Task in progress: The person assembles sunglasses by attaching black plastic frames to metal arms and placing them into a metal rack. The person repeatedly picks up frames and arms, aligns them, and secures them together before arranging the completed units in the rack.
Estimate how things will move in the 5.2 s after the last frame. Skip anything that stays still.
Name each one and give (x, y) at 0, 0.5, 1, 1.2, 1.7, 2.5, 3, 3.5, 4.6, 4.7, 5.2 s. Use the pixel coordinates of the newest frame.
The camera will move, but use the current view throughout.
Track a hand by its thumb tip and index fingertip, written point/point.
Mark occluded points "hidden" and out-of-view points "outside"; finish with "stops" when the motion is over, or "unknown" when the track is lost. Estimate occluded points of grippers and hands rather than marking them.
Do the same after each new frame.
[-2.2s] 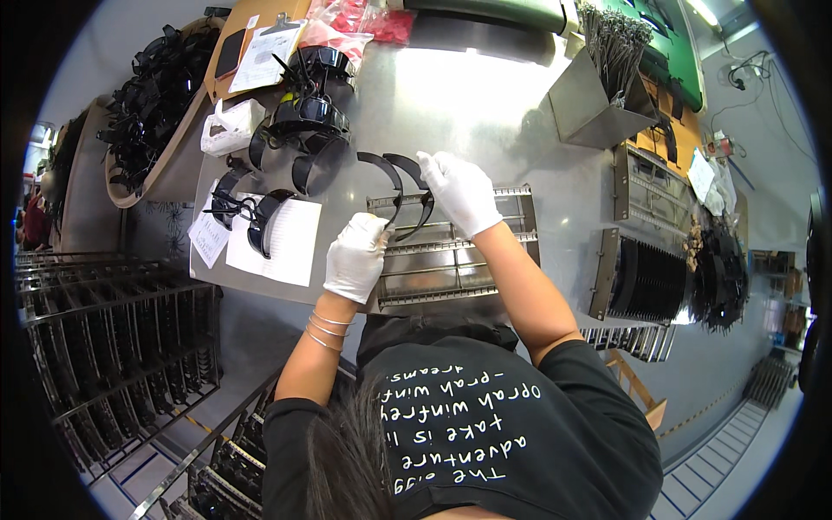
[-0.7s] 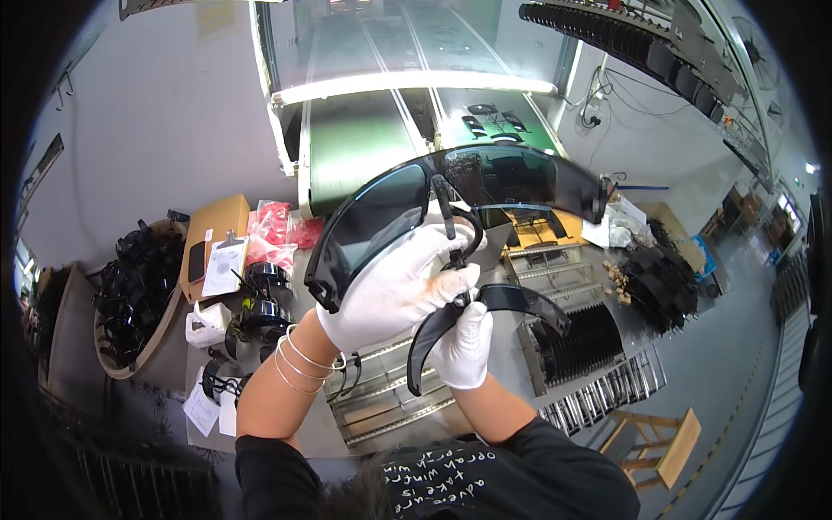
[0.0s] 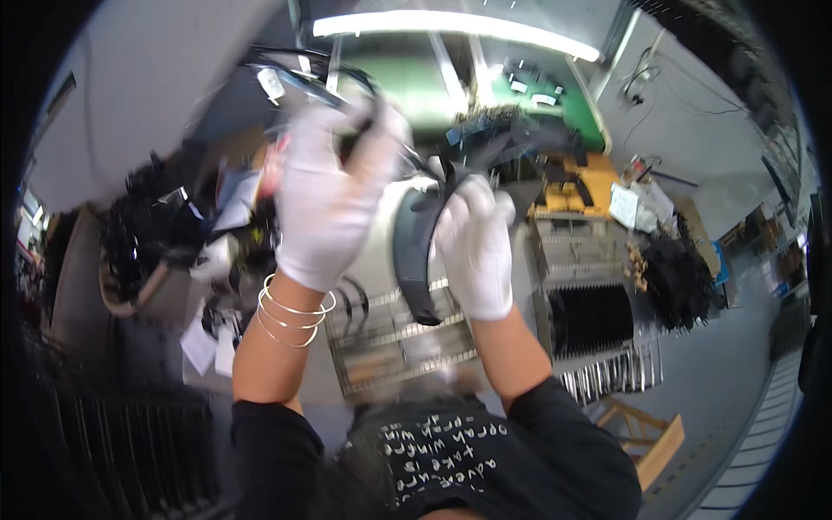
curved dark sunglass shield lens: (422, 221) (390, 296) (384, 294) stops
curved dark sunglass shield lens: (309, 78) (285, 304) (343, 297) (392, 308) (402, 327) (393, 289) (400, 295) stops
hooked black plastic sprue: (364, 110) (271, 341) (309, 345) (354, 341) (376, 337) hidden hidden hidden hidden hidden hidden
black ring-and-cross plastic runner: hidden hidden hidden hidden hidden hidden (553, 164) (553, 164) (417, 239) (422, 273) (460, 314)
dark rectangular lens blank: hidden hidden hidden hidden hidden hidden hidden (591, 148) (668, 289) (647, 301) (628, 315)
dark rectangular lens blank: hidden hidden hidden hidden hidden hidden hidden hidden (594, 199) (580, 237) (614, 277)
dark rectangular lens blank: hidden hidden hidden hidden hidden hidden hidden hidden (593, 197) (580, 210) (631, 222)
dark rectangular lens blank: hidden hidden hidden hidden hidden hidden hidden hidden (584, 316) (574, 333) (655, 302)
left hand: (383, 134)/(375, 121) (268, 334)/(284, 349) (320, 335)/(326, 335) (366, 338)/(368, 340) (360, 316)/(376, 344) (294, 295)/(297, 280) (366, 264)/(356, 254) (479, 346)/(469, 334) (600, 255)/(587, 207) (587, 264)/(571, 226) (636, 283)/(620, 250)
right hand: (484, 198)/(440, 186) (382, 286)/(394, 296) (371, 280)/(385, 290) (381, 288)/(392, 295) (406, 311)/(405, 307) (395, 281)/(405, 290) (572, 305)/(569, 305) (582, 175)/(588, 165) (665, 291)/(650, 290) (653, 298)/(638, 306) (624, 316)/(621, 293)

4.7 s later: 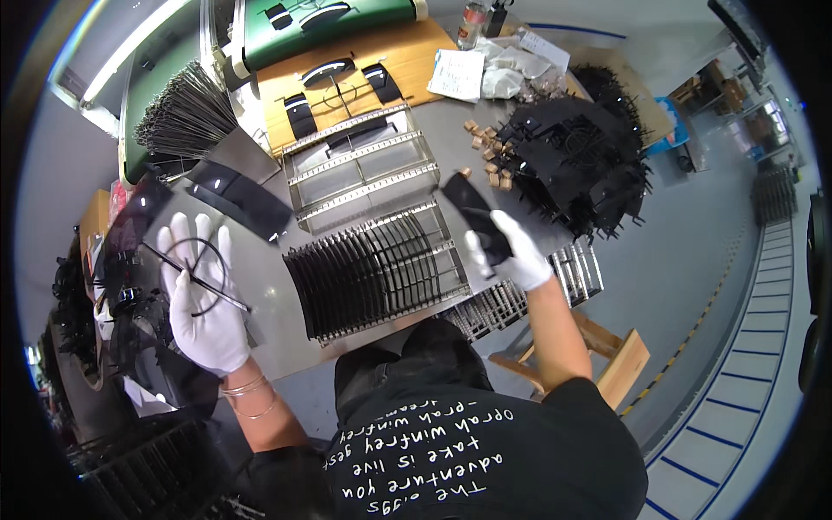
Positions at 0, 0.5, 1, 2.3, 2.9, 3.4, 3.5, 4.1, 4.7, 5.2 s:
black ring-and-cross plastic runner: (194, 276) (218, 310) (240, 314) (297, 307) (350, 343) hidden hidden hidden hidden hidden
dark rectangular lens blank: (477, 217) (434, 252) (430, 248) (430, 248) hidden hidden hidden hidden hidden hidden
dark rectangular lens blank: (241, 199) (315, 230) (462, 227) (439, 247) hidden hidden hidden hidden hidden hidden
dark rectangular lens blank: (133, 227) (204, 179) (278, 192) (450, 232) hidden hidden hidden hidden hidden hidden
dark rectangular lens blank: (172, 374) (162, 366) (194, 274) (352, 166) (456, 194) (468, 224) (457, 239) (447, 235) stops
thin metal locking rod: hidden hidden hidden hidden hidden hidden hidden (160, 185) (96, 231) (284, 354)
left hand: (176, 278)/(164, 228) (230, 286)/(221, 225) (240, 263)/(268, 217) (345, 240)/(382, 257) (378, 301)/(368, 304) (473, 106)/(483, 73) (527, 405)/(555, 367) (158, 198)/(158, 200) (95, 223)/(98, 219) (262, 357)/(263, 350)
right hand: (495, 209)/(470, 226) (422, 257)/(430, 213) (474, 201)/(449, 212) (435, 237)/(446, 187) (462, 243)/(458, 199) (458, 212)/(448, 206) (440, 225)/(439, 203) (467, 303)/(476, 292) (477, 263)/(481, 256) (387, 257)/(380, 232)

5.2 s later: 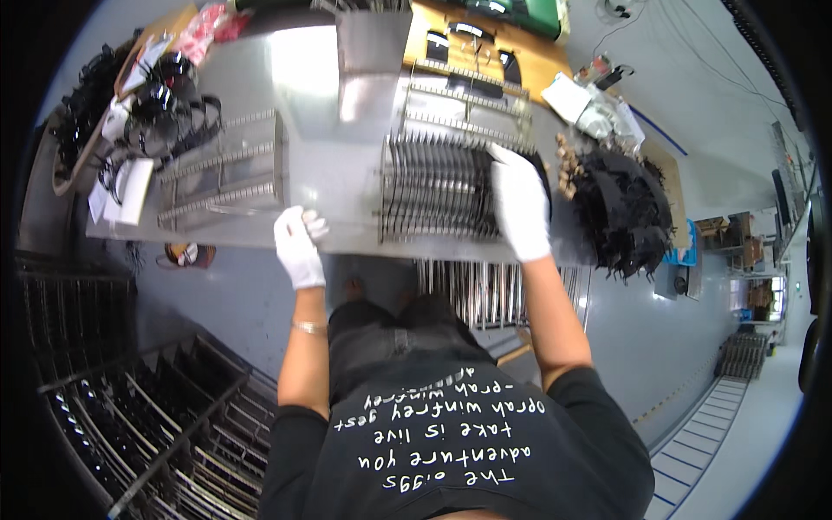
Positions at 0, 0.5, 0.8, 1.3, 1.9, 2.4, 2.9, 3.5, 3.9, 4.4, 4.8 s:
thin metal locking rod: (325, 216) (335, 220) (337, 230) (390, 222) (423, 221) (450, 221) (460, 218) hidden hidden hidden hidden
thin metal locking rod: hidden hidden hidden hidden hidden hidden hidden hidden (331, 120) (330, 103) (334, 130)
left hand: (285, 215)/(289, 209) (317, 218)/(321, 216) (330, 213)/(347, 223) (358, 205)/(371, 230) (338, 193)/(351, 220) (377, 224)/(361, 214) (341, 190)/(335, 191) outside (333, 119)/(333, 117) (338, 101)/(335, 92) (331, 120)/(333, 120)
right hand: (499, 176)/(499, 156) (402, 188)/(400, 155) (401, 189)/(402, 161) (459, 186)/(457, 146) (515, 169)/(512, 143) (519, 163)/(523, 141) (528, 248)/(530, 234) (512, 278)/(502, 273) (417, 149)/(423, 147) (421, 143)/(430, 149) (423, 146)/(429, 149)

